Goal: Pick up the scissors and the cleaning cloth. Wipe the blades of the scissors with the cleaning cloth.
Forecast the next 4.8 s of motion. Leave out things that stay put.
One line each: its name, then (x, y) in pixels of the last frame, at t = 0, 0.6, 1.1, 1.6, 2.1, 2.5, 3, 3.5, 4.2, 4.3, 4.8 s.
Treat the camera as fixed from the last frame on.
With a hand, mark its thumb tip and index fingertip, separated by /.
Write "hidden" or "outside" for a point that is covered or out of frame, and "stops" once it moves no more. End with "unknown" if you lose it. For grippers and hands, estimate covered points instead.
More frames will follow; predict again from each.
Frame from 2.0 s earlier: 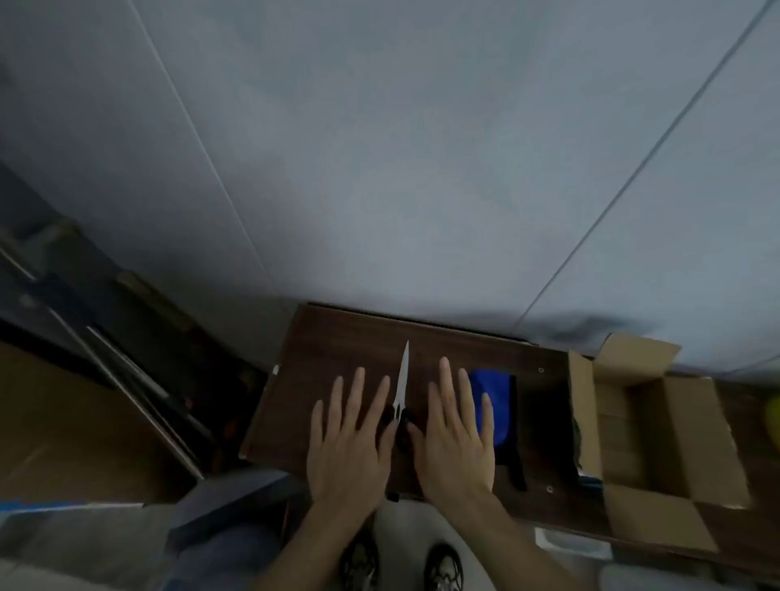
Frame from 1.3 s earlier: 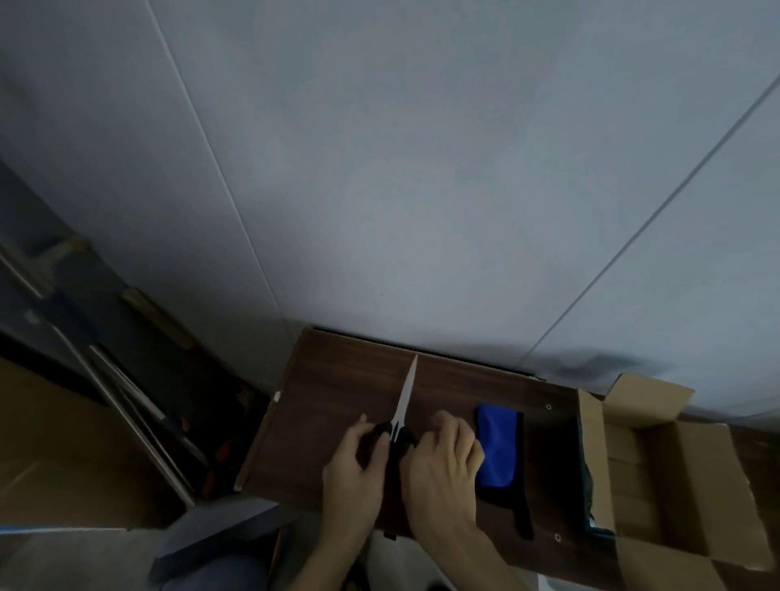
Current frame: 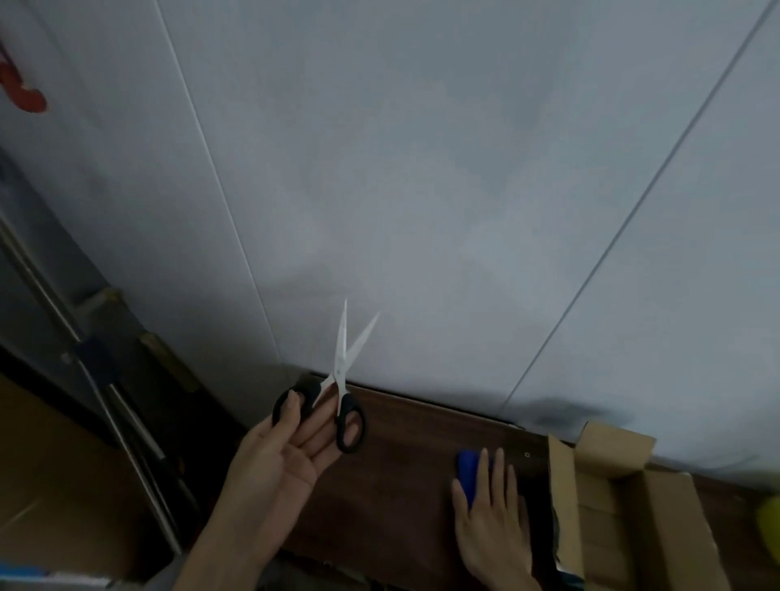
black-handled scissors: (339, 372) (371, 407) (381, 346) outside hidden hidden hidden hidden hidden outside outside
blue cleaning cloth with black trim: (469, 479) (469, 464) (458, 363) hidden hidden hidden hidden hidden hidden hidden hidden
left hand: (300, 394)/(332, 390) (335, 424)/(367, 427) (341, 369)/(372, 366) outside unknown
right hand: (460, 472)/(496, 444) (461, 498)/(477, 446) (485, 416)/(469, 338) (729, 52)/outside unknown

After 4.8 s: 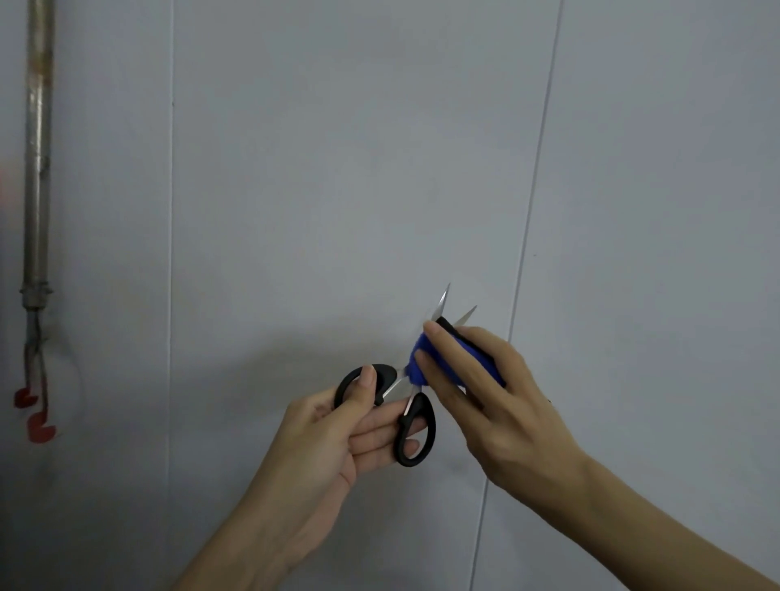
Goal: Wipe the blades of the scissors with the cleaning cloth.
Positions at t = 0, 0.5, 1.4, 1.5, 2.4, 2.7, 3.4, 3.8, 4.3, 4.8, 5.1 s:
black-handled scissors: (409, 370) (428, 377) (425, 381) (426, 382) (406, 350) (409, 345) (406, 350) (428, 370) (428, 377) (437, 393) (424, 381)
blue cleaning cloth with black trim: (451, 359) (485, 300) (456, 349) (458, 339) (430, 381) (432, 378) (429, 379) (448, 335) (465, 370) (504, 312) (462, 381)
left hand: (377, 372)/(402, 382) (387, 384)/(412, 400) (386, 386)/(409, 400) (387, 391)/(410, 403) (391, 383)/(415, 377) (392, 397)/(409, 376) (389, 397)/(397, 382) (397, 412)/(406, 395) (398, 425)/(406, 410) (406, 441)/(413, 425) (398, 437)/(404, 418)
right hand: (468, 368)/(438, 337) (521, 310)/(485, 279) (492, 360)/(446, 330) (491, 350)/(452, 322) (456, 391)/(419, 357) (451, 391)/(420, 356) (438, 396)/(418, 360) (468, 345)/(441, 319) (494, 383)/(456, 352) (541, 341)/(506, 294) (479, 390)/(452, 359)

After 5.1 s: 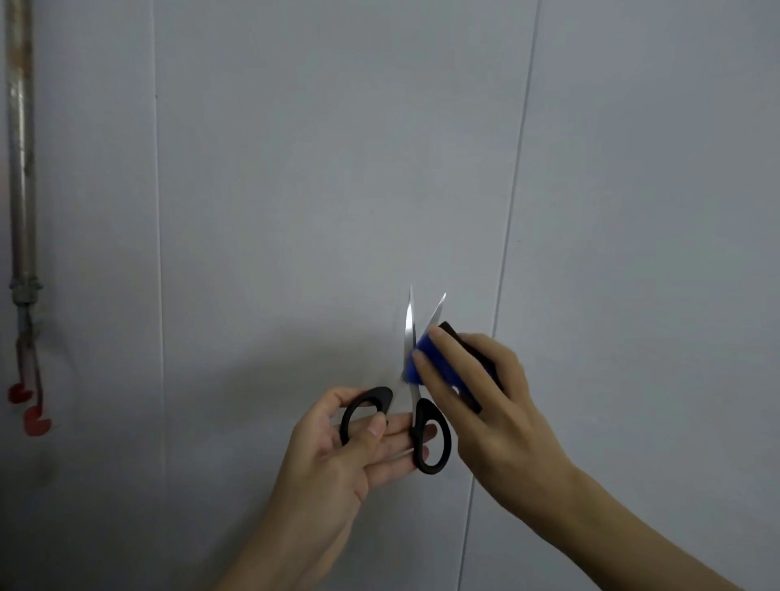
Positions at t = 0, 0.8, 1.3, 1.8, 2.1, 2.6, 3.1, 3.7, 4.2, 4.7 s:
black-handled scissors: (409, 364) (402, 371) (413, 381) (414, 380) (374, 376) (369, 384) (370, 403) (390, 407) (394, 402) (389, 397)
blue cleaning cloth with black trim: (446, 364) (459, 335) (455, 333) (492, 301) (491, 324) (476, 337) (474, 351) (466, 368) (460, 380) (418, 412)
left hand: (384, 418)/(391, 400) (377, 417)/(386, 397) (387, 427)/(393, 414) (384, 423)/(390, 406) (357, 414)/(361, 397) (334, 410)/(350, 377) (353, 421)/(368, 399) (427, 485)/(378, 389) (373, 457)/(377, 374) (394, 451)/(369, 359)
right hand: (463, 372)/(437, 343) (475, 343)/(453, 311) (484, 346)/(446, 314) (509, 331)/(491, 284) (503, 364)/(484, 307) (497, 378)/(467, 321) (496, 391)/(464, 332) (491, 400)/(456, 348) (481, 407)/(449, 359) (433, 423)/(405, 394)

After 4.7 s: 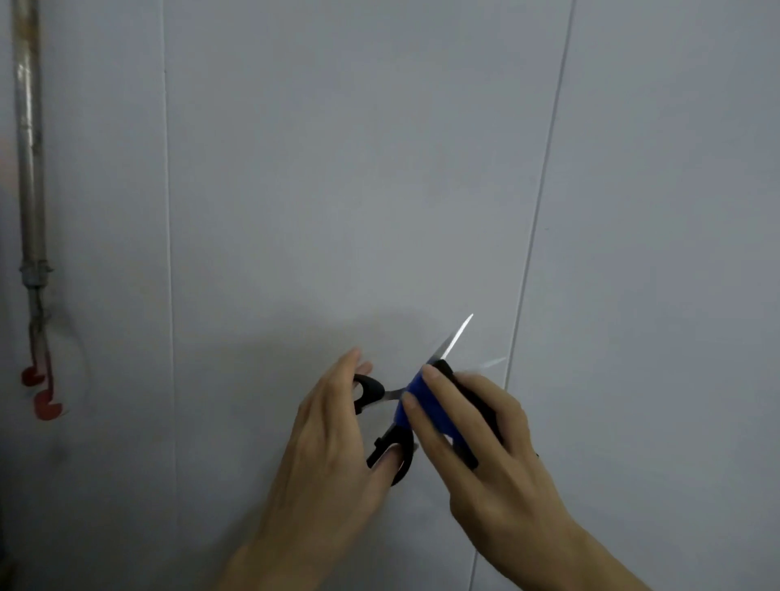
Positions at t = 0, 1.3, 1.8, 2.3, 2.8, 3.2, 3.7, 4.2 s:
black-handled scissors: (406, 392) (403, 395) (411, 387) (414, 389) (413, 379) (422, 385) (426, 344) (436, 359)
blue cleaning cloth with black trim: (436, 409) (436, 421) (459, 385) (438, 399) (432, 397) (448, 365) (438, 363) (501, 313)
left hand: (409, 448)/(385, 352) (412, 462)/(365, 368) (405, 459)/(384, 400) (417, 458)/(395, 352) (421, 439)/(397, 342) (419, 437)/(387, 344) (429, 388)/(395, 301) (413, 393)/(404, 323)
right hand: (453, 422)/(423, 389) (439, 438)/(414, 407) (479, 395)/(446, 365) (454, 412)/(427, 380) (436, 413)/(421, 378) (464, 378)/(437, 347) (455, 369)/(428, 342) (534, 332)/(493, 301)

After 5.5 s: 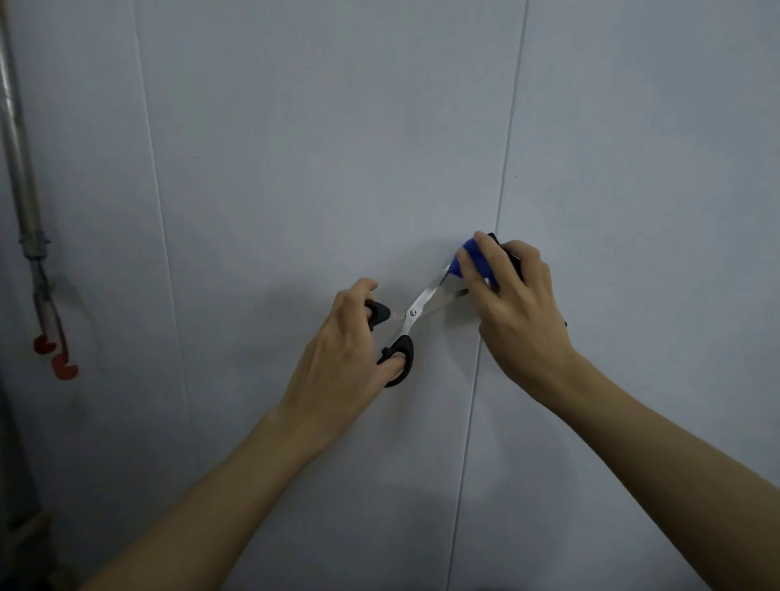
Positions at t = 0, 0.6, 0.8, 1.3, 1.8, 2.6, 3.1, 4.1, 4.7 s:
black-handled scissors: (414, 313) (399, 318) (411, 308) (414, 316) (417, 321) (412, 322) (412, 319) (407, 319) (403, 322)
blue cleaning cloth with black trim: (483, 262) (456, 297) (414, 334) (438, 299) (431, 323) (423, 325) (447, 314) (469, 306) (488, 291)
left hand: (404, 349)/(374, 284) (409, 354)/(364, 279) (399, 347)/(388, 274) (411, 345)/(394, 286) (413, 361)/(393, 298) (404, 368)/(383, 312) (408, 360)/(381, 308) (410, 358)/(375, 306) (408, 367)/(371, 311)
right hand: (513, 279)/(478, 250) (475, 298)/(456, 275) (425, 337)/(402, 313) (468, 304)/(436, 284) (455, 328)/(426, 303) (449, 328)/(419, 306) (478, 320)/(446, 289) (494, 315)/(470, 280) (516, 315)/(492, 272)

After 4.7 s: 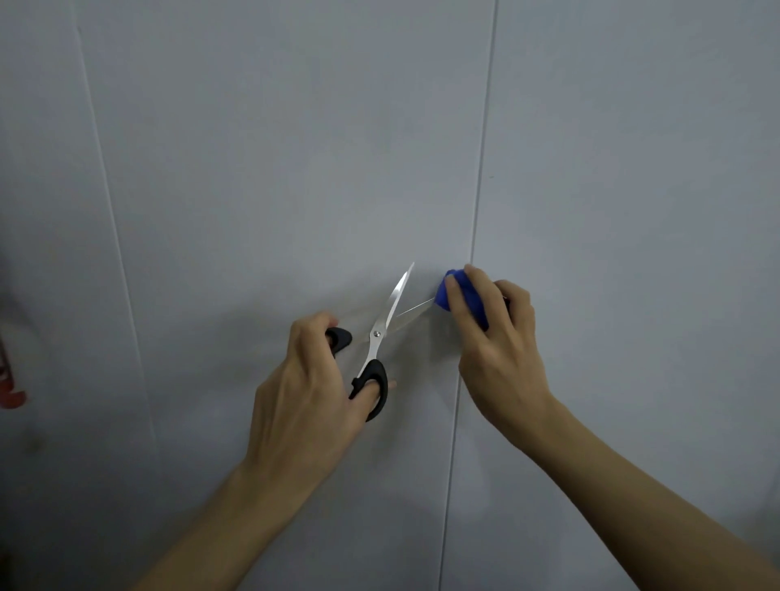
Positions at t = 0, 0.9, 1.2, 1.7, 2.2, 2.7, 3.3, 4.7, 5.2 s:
black-handled scissors: (377, 334) (352, 329) (341, 342) (319, 306) (337, 331) (351, 322) (311, 327) (338, 303) (309, 310)
blue cleaning cloth with black trim: (467, 297) (446, 339) (433, 357) (411, 431) (392, 433) (386, 422) (370, 409) (364, 377) (380, 341)
left hand: (383, 382)/(341, 324) (350, 328)/(348, 347) (339, 318)/(337, 331) (350, 339)/(316, 302) (369, 365)/(336, 323) (357, 380)/(318, 311) (303, 375)/(282, 371) (341, 360)/(351, 351) (305, 355)/(319, 353)
right hand: (497, 321)/(471, 277) (470, 355)/(438, 310) (461, 368)/(418, 327) (414, 390)/(393, 332) (393, 401)/(368, 407) (373, 370)/(367, 403) (357, 374)/(346, 392) (363, 347)/(347, 369) (378, 357)/(415, 250)

